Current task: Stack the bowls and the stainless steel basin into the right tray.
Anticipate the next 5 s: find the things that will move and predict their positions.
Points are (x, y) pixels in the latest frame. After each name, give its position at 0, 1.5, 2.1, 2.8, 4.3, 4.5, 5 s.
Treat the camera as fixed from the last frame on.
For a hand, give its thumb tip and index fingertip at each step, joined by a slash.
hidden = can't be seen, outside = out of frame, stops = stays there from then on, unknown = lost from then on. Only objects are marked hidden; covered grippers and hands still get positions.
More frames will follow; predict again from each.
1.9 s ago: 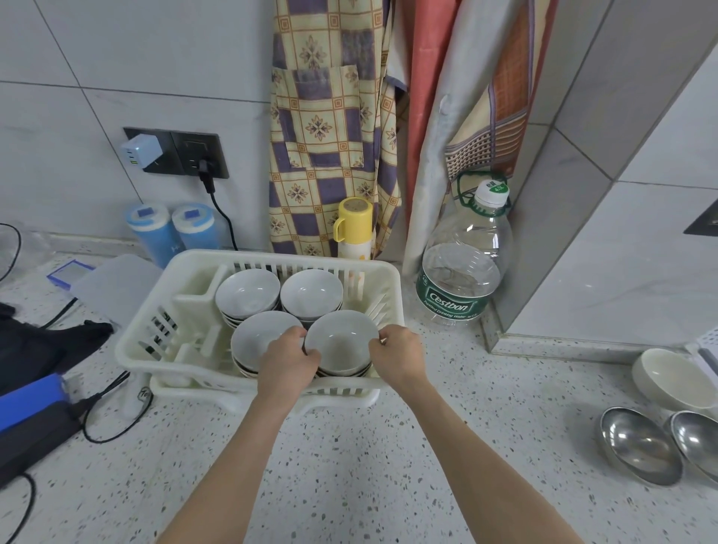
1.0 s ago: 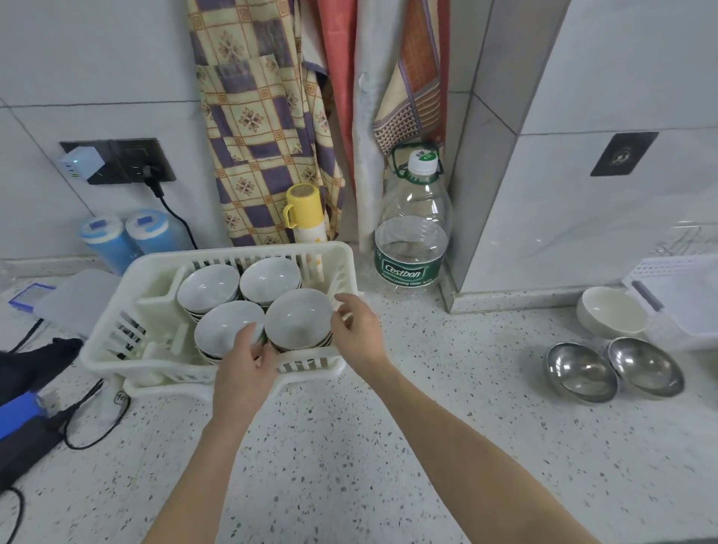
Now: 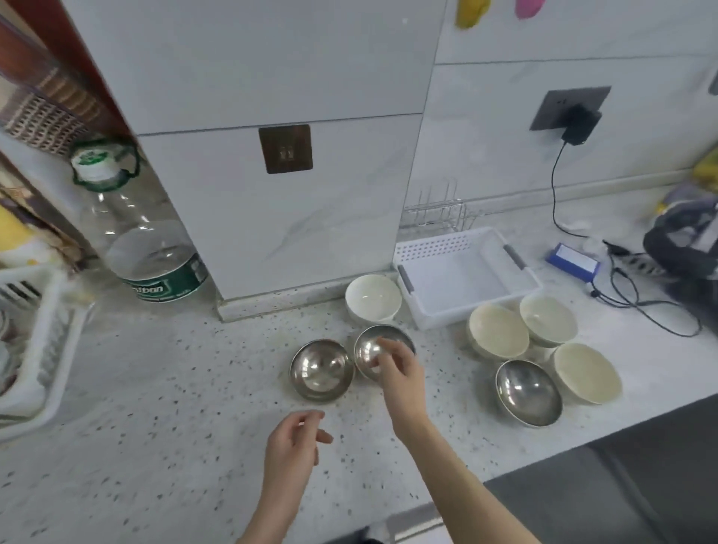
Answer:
cream patterned bowl: (498, 332) (501, 333) (475, 309) (425, 285) (435, 252) stops
cream patterned bowl: (586, 374) (585, 374) (570, 297) (441, 265) (433, 281) stops
left hand: (315, 414)/(323, 416) (482, 349)/(488, 353) (457, 333)/(462, 334) (416, 313)/(418, 313) (421, 258)/(410, 260) (420, 265)/(406, 261) (423, 272)/(419, 264)
right hand: (381, 354)/(373, 340) (620, 386)/(626, 392) (608, 307)/(601, 315) (463, 266)/(463, 277) (452, 252)/(447, 251) (452, 253)/(448, 255) (451, 260)/(445, 258)

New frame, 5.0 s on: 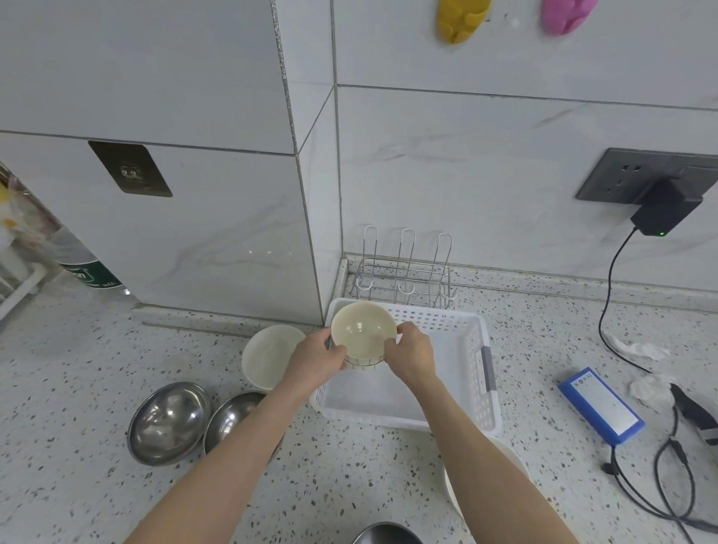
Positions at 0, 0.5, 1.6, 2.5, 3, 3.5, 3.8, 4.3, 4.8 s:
off-white ceramic bowl: (270, 354) (270, 354) (278, 345) (333, 385) (356, 366) (368, 350) (374, 354) (411, 347) (447, 338)
off-white ceramic bowl: (499, 467) (499, 467) (478, 488) (506, 486) (479, 376) (438, 349) (441, 349) (443, 366) (443, 366)
left hand: (339, 347)/(346, 333) (292, 348)/(293, 345) (248, 368)/(253, 365) (303, 413)/(310, 414) (333, 394)/(341, 397) (346, 377)/(355, 378) (353, 378)/(360, 380) (383, 364)/(390, 369) (419, 346)/(421, 351)
right hand: (393, 342)/(393, 335) (398, 348)/(410, 339) (449, 517)/(439, 518) (516, 537)/(496, 536) (502, 413)/(489, 421) (453, 374)/(445, 376) (452, 378)/(446, 377) (474, 355)/(457, 372) (475, 357)/(470, 365)

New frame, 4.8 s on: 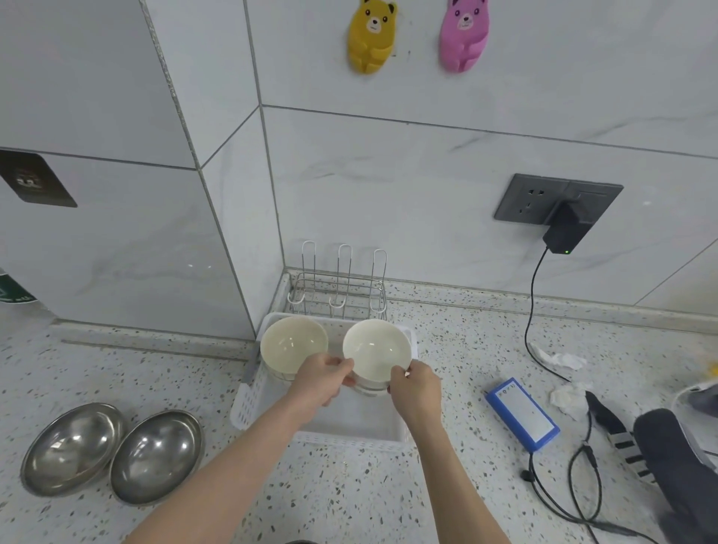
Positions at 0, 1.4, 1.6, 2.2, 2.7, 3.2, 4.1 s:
stainless steel bowl: (73, 449) (73, 449) (73, 449) (73, 449) (85, 444) (90, 424) (230, 394)
stainless steel bowl: (156, 457) (156, 457) (156, 457) (156, 457) (156, 457) (162, 456) (366, 407)
left hand: (348, 359)/(351, 365) (346, 383)/(347, 383) (300, 395)/(304, 395) (60, 444)/(69, 452) (55, 453)/(46, 439) (52, 449)/(52, 428) (200, 407)/(198, 389)
right hand: (401, 370)/(398, 377) (399, 386)/(388, 400) (382, 402)/(368, 404) (207, 486)/(229, 470) (179, 479)/(215, 460) (176, 487)/(208, 451) (392, 437)/(416, 402)

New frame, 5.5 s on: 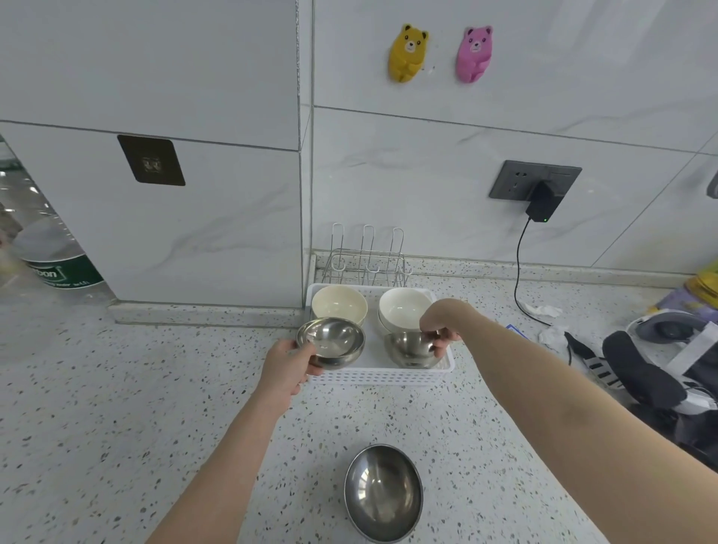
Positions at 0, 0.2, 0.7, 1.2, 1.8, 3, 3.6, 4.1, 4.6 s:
stainless steel bowl: (331, 342) (329, 346) (331, 347) (340, 338) (347, 347) (342, 351) stops
stainless steel bowl: (383, 492) (383, 492) (383, 492) (383, 492) (383, 492) (383, 492) (384, 492) (376, 418) (353, 363)
left hand: (311, 351)/(312, 351) (309, 354)/(310, 352) (312, 355)/(313, 353) (319, 343)/(321, 350) (328, 321)/(319, 328) (325, 344)/(324, 342) (367, 472)/(361, 467) (341, 428)/(342, 435) (323, 350)/(324, 376)
right hand: (432, 335)/(434, 341) (427, 333)/(427, 338) (429, 341)/(428, 330) (374, 328)/(370, 318) (372, 333)/(374, 342) (359, 349)/(354, 350) (407, 410)/(399, 398) (411, 395)/(399, 386) (381, 362)/(382, 353)

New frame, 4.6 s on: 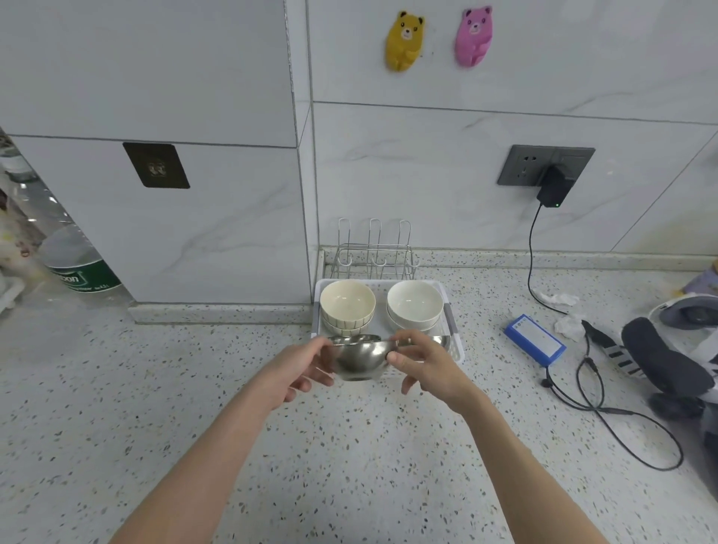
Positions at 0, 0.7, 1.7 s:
stainless steel bowl: (359, 357) (352, 311) (356, 330)
left hand: (331, 344)/(332, 370) (333, 288)/(333, 308) (344, 313)/(338, 322)
right hand: (387, 355)/(388, 345) (367, 291)/(371, 301) (376, 310)/(378, 322)

